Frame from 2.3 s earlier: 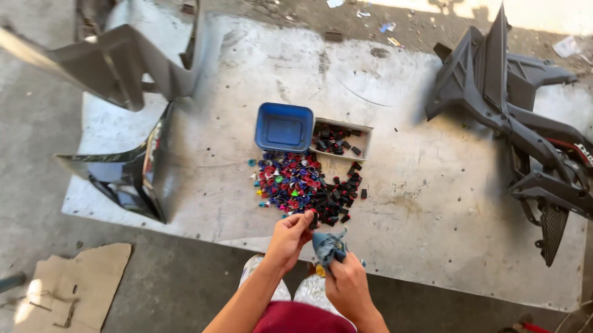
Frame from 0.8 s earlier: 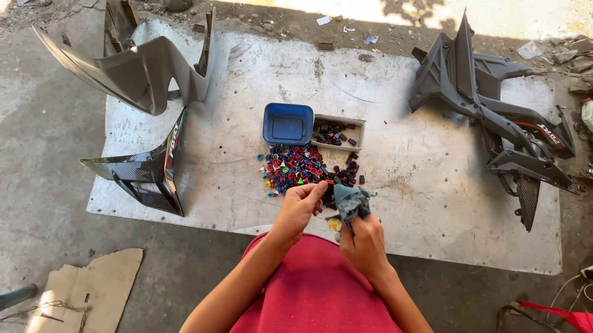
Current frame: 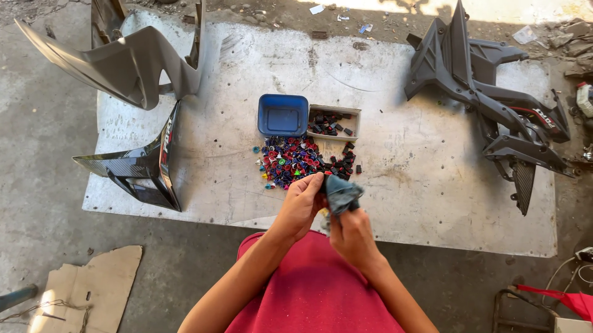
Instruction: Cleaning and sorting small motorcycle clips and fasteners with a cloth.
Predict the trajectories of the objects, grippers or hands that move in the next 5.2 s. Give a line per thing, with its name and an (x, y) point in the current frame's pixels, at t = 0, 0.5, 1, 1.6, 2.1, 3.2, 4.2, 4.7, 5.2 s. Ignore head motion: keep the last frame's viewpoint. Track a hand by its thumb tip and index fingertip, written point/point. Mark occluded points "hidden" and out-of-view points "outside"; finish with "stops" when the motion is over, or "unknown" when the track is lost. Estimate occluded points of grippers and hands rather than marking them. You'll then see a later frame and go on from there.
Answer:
blue-grey cleaning cloth: (341, 195) (335, 209) (351, 198) (334, 205) (340, 205) (354, 201) (369, 201) (359, 201) (380, 202)
small black switch with red button: (324, 181) (317, 179) (325, 183) (325, 184) (322, 189) (330, 192) (329, 183) (341, 182) (348, 198)
left hand: (323, 170)/(336, 179) (310, 169)/(326, 180) (318, 173)/(332, 181) (316, 178)/(332, 176) (317, 179)/(329, 188) (327, 182)/(340, 185) (341, 191)/(335, 178) (347, 189)/(348, 180) (350, 197)/(354, 192)
right hand: (330, 210)/(329, 223) (335, 222)/(336, 231) (343, 213)/(344, 229) (340, 220)/(343, 235) (338, 219)/(343, 231) (350, 219)/(351, 226) (352, 212)/(357, 231) (343, 213)/(343, 227) (365, 212)/(368, 220)

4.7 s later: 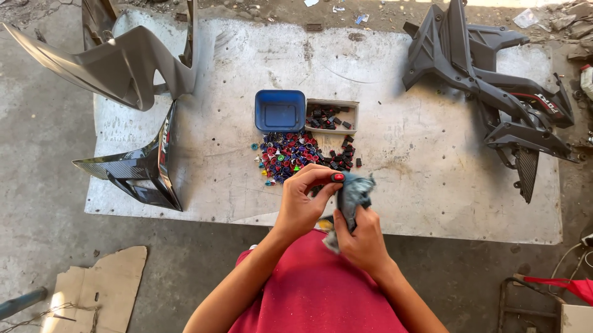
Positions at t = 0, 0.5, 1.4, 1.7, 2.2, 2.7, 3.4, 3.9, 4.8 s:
blue-grey cleaning cloth: (354, 196) (376, 196) (351, 191) (339, 185) (333, 201) (338, 198) (347, 185) (357, 180) (358, 186)
small black switch with red button: (335, 178) (342, 193) (329, 180) (312, 151) hidden hidden hidden hidden hidden
left hand: (342, 184)/(342, 175) (344, 193)/(347, 187) (331, 187)/(334, 176) (313, 156)/(312, 150) (319, 143)/(322, 146) (324, 166)/(321, 160) (323, 197)/(329, 190) (313, 186)/(322, 184) (318, 183)/(325, 179)
right hand: (337, 208)/(338, 222) (361, 207)/(363, 215) (341, 203)/(339, 200) (332, 190)/(331, 184) (329, 199)/(329, 202) (333, 197)/(332, 200) (342, 197)/(336, 185) (354, 199)/(349, 191) (344, 189)/(342, 209)

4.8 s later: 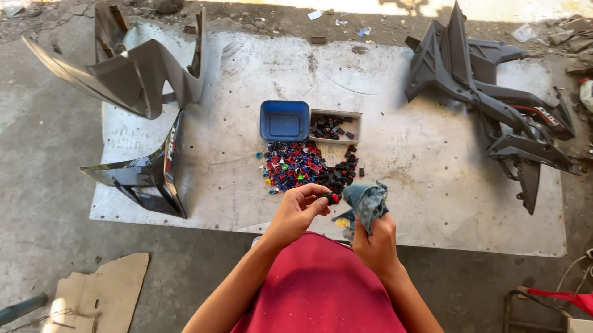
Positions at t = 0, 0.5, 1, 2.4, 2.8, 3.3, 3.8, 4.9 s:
blue-grey cleaning cloth: (365, 203) (363, 202) (353, 200) (358, 201) (351, 216) (353, 208) (354, 218) (349, 207)
left hand: (326, 199)/(332, 195) (326, 199)/(332, 195) (330, 197)/(334, 189) (342, 211)/(343, 182) (335, 214)/(339, 192) (340, 216)/(339, 197) (333, 208)/(333, 186) (333, 214)/(335, 188)
right hand: (352, 206)/(350, 226) (352, 209)/(343, 212) (344, 210)/(334, 205) (344, 210)/(348, 218) (352, 233)/(341, 226) (349, 225)/(340, 213) (354, 236)/(347, 229) (342, 222)/(347, 236)

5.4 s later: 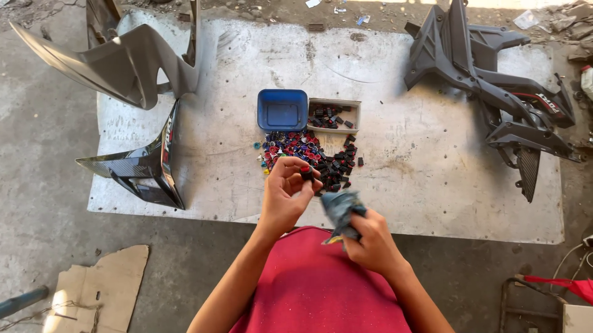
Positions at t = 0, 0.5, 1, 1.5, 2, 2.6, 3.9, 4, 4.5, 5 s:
blue-grey cleaning cloth: (342, 212) (364, 194) (353, 206) (354, 200) (344, 198) (357, 180) (365, 176) (344, 189) (372, 173) (343, 185)
small black switch with red button: (307, 175) (333, 189) (334, 188) (315, 163) hidden hidden hidden hidden hidden hidden
small black switch with red button: hidden hidden hidden hidden hidden (337, 172) (325, 179) (322, 180) (328, 179) (321, 178)
left hand: (311, 184)/(308, 166) (337, 195)/(341, 178) (333, 196)/(328, 159) (312, 167)/(308, 154) (334, 152)/(335, 150) (336, 174)/(338, 175) (316, 169)/(329, 175) (318, 169)/(328, 173) (319, 165)/(332, 172) (318, 166)/(326, 174)
right hand: (341, 228)/(347, 234) (354, 206)/(351, 220) (346, 211)/(345, 221) (350, 207)/(350, 210) (337, 201)/(337, 205) (347, 189)/(345, 191) (356, 199)/(351, 190) (340, 208)/(336, 204) (363, 194)/(356, 188) (340, 207)/(333, 198)

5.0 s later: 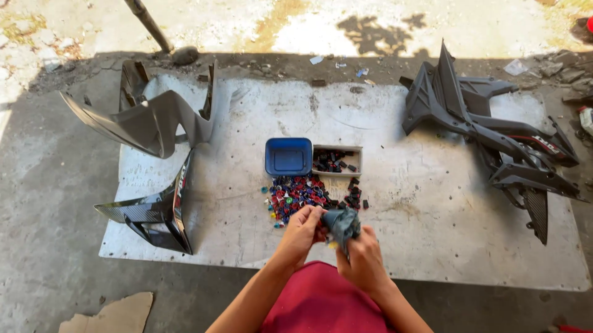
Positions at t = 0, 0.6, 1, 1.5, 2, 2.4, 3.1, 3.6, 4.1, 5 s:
blue-grey cleaning cloth: (342, 226) (340, 223) (367, 208) (341, 229) (348, 238) (362, 226) (378, 219) (343, 236) (362, 229) (357, 271)
small black switch with red button: (322, 220) (320, 219) (317, 214) (321, 224) (324, 232) (326, 239) (332, 237) (323, 234) (327, 244) (340, 226)
left hand: (319, 209)/(327, 216) (315, 209)/(323, 215) (306, 204)/(318, 207) (319, 217)/(330, 215) (317, 223)/(331, 223) (319, 226)/(331, 231) (327, 233)/(338, 230) (329, 240)/(333, 237) (332, 253)/(338, 225) (345, 233)/(348, 225)
right hand: (340, 248)/(333, 239) (338, 241)/(333, 237) (358, 229)/(354, 222) (337, 252)/(331, 243) (344, 262)/(337, 254) (348, 253)/(349, 252) (367, 237)/(364, 238) (345, 259)/(340, 254) (362, 252)/(356, 246) (362, 249)/(351, 244)

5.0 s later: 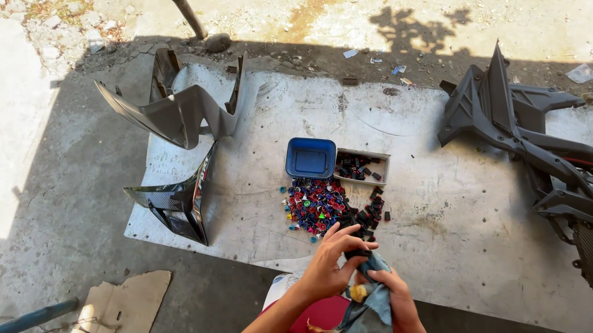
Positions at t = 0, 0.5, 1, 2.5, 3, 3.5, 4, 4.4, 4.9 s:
blue-grey cleaning cloth: (369, 296) (359, 270) (345, 279) (366, 268) (388, 250) (372, 247) (395, 245) (393, 252) (389, 238)
small black switch with red button: (357, 252) (336, 202) (352, 181) hidden hidden hidden hidden hidden hidden
small black switch with red button: hidden hidden hidden hidden (351, 243) (354, 242) (359, 234) stops
left hand: (361, 259)/(365, 253) (337, 206)/(335, 202) (348, 179)/(346, 181) (351, 254)/(360, 248) (346, 244)/(353, 236) (353, 247)/(357, 235) (356, 242)/(358, 227) (355, 237)/(360, 227) (354, 241)/(358, 231)
right hand: (377, 273)/(366, 265) (362, 265)/(357, 261) (347, 275)/(343, 274) (358, 287)/(355, 267) (372, 265)/(370, 265) (363, 271)/(356, 262) (377, 262)/(374, 265) (374, 269)/(371, 261) (373, 258)/(372, 257)

